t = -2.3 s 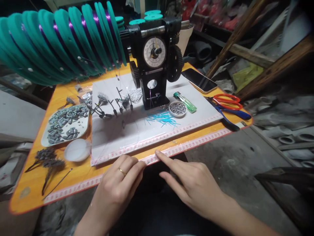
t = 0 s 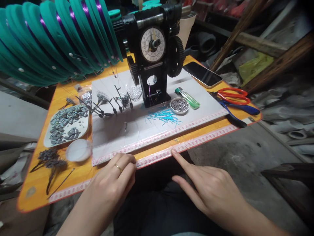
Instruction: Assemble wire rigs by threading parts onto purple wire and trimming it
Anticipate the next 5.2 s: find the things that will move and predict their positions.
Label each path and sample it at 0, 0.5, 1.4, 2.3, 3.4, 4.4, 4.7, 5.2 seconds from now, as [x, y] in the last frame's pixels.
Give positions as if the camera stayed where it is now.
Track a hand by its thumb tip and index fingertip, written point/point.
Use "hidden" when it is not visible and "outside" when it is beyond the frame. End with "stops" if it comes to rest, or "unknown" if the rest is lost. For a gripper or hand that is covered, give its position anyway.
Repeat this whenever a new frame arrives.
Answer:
purple wire: [150, 95] [150, 95] [151, 110] [142, 153] [134, 160] [141, 153] [138, 155] [138, 151]
small metal swivel with blue pin: hidden hidden [149, 189] [145, 184] [132, 201] [143, 184] [140, 189] [140, 182]
left hand: [133, 171]/[137, 174] [132, 171]/[137, 170] [136, 188]/[145, 195] [144, 191]/[138, 188] [130, 199]/[123, 204] [143, 188]/[144, 187] [140, 193]/[139, 196] [136, 189]/[135, 193]
right hand: [178, 175]/[173, 150] [180, 175]/[174, 152] [164, 188]/[152, 184] [151, 189]/[148, 189] [140, 193]/[134, 198] [156, 180]/[144, 183] [151, 183]/[138, 182] [152, 171]/[144, 173]

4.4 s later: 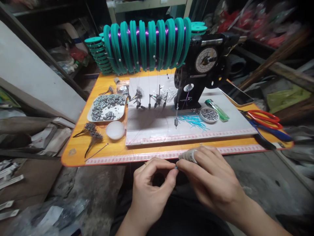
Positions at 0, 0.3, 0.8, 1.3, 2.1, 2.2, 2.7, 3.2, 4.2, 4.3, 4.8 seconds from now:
purple wire: [176, 143] [174, 143] [172, 141] [167, 153] [177, 154] [178, 154] [185, 154] [179, 140] [183, 139] [188, 134] [189, 126]
small metal swivel with blue pin: [176, 168] [174, 170] [172, 166] hidden hidden hidden hidden [178, 161] [181, 158] [186, 159] [187, 159]
left hand: [174, 172]/[176, 171] [170, 175]/[173, 175] [165, 172]/[169, 173] [158, 156]/[162, 159] [159, 157]/[164, 158] [160, 157]/[164, 157] [161, 158]/[165, 159] [174, 162]/[173, 163] [180, 158]/[179, 163] [185, 158]/[183, 162] [189, 158]/[181, 166]
right hand: [190, 167]/[178, 167] [185, 168]/[177, 162] [184, 160]/[178, 160] [182, 164]/[174, 154] [201, 165]/[193, 152] [203, 165]/[196, 151] [213, 166]/[208, 151] [195, 190]/[187, 179] [237, 193]/[234, 185] [237, 188]/[238, 180] [202, 156]/[190, 151]

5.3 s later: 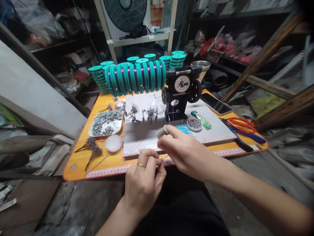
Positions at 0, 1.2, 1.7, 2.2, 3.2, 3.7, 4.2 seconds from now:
purple wire: [172, 119] [173, 123] [173, 137] [183, 140] [179, 139] [176, 121] [171, 141]
small metal swivel with blue pin: [161, 159] hidden [173, 169] [191, 174] [182, 172] [176, 171] [169, 170]
left hand: [158, 163]/[161, 164] [161, 170]/[167, 167] [173, 171]/[172, 177] [192, 171]/[190, 171] [176, 175]/[184, 177] [174, 176]/[183, 178] [172, 170]/[170, 175]
right hand: [166, 146]/[162, 151] [172, 160]/[162, 165] [184, 154]/[177, 152] [204, 179]/[197, 179] [195, 173]/[184, 176] [175, 152]/[168, 155] [187, 163]/[177, 150]

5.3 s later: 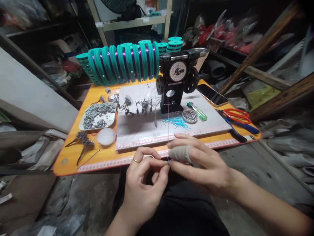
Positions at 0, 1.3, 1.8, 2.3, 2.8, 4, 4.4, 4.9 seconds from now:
purple wire: [168, 130] [170, 123] [169, 110] [169, 122] [170, 113] [168, 126] [171, 122] [168, 125]
small metal swivel with blue pin: [168, 163] [162, 158] [163, 161] [164, 163] hidden [164, 165] [164, 164] [163, 163]
left hand: [164, 166]/[167, 170] [163, 157]/[161, 163] [165, 166]/[171, 169] [166, 160]/[165, 168] [164, 166]/[170, 168] [164, 163]/[163, 170] [164, 165]/[165, 169] [163, 163]/[162, 170]
right hand: [179, 166]/[171, 169] [169, 162]/[163, 163] [163, 140]/[158, 143] [168, 170]/[165, 165] [163, 143]/[158, 148] [170, 170]/[165, 170] [168, 160]/[162, 162] [171, 166]/[166, 171]

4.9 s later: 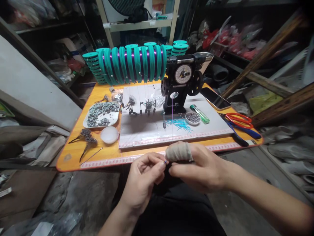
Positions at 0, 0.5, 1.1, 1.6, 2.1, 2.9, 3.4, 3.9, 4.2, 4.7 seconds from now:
purple wire: [172, 126] [175, 116] [166, 132] [169, 133] [171, 118] [170, 121] [170, 119] [173, 120] [172, 119] [171, 119]
small metal swivel with blue pin: [166, 163] [164, 162] [163, 162] [167, 163] [165, 163] [160, 161] [162, 158] [164, 159] [166, 157] [166, 153]
left hand: [166, 162]/[165, 169] [167, 166]/[168, 167] [162, 163]/[160, 169] [166, 165]/[165, 169] [159, 167]/[166, 165] [158, 162]/[158, 168] [160, 161]/[160, 162] [160, 149]/[163, 153] [162, 147]/[161, 149] [165, 155]/[166, 155]
right hand: [175, 165]/[170, 170] [170, 154]/[164, 157] [168, 171]/[165, 167] [181, 169]/[172, 169] [168, 153]/[165, 161] [166, 157]/[162, 159] [167, 155]/[165, 159] [171, 152]/[168, 155] [171, 155]/[171, 155] [169, 153]/[170, 151]

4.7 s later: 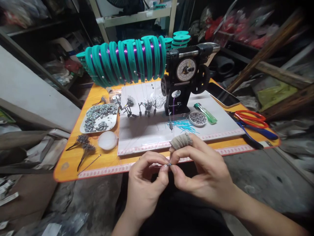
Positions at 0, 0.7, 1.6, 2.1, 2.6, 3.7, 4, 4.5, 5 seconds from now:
purple wire: [173, 123] [175, 124] [176, 126] [175, 126] [166, 133] [163, 130] [168, 130] stops
small metal swivel with blue pin: [169, 165] hidden [170, 173] [175, 177] [152, 199] [158, 184] [164, 180] [166, 173] [166, 174]
left hand: [168, 166]/[169, 167] [167, 167]/[166, 162] [160, 180]/[173, 177] [163, 169]/[166, 174] [144, 180]/[146, 180] [145, 208]/[138, 215] [178, 197]/[178, 202] [161, 182]/[167, 184] [160, 181]/[165, 184]
right hand: [173, 164]/[173, 163] [167, 169]/[164, 167] [177, 169]/[176, 173] [179, 171]/[179, 175] [160, 190]/[158, 197] [161, 179]/[161, 183] [166, 175]/[166, 177] [168, 172]/[168, 173] [167, 173]/[169, 174]

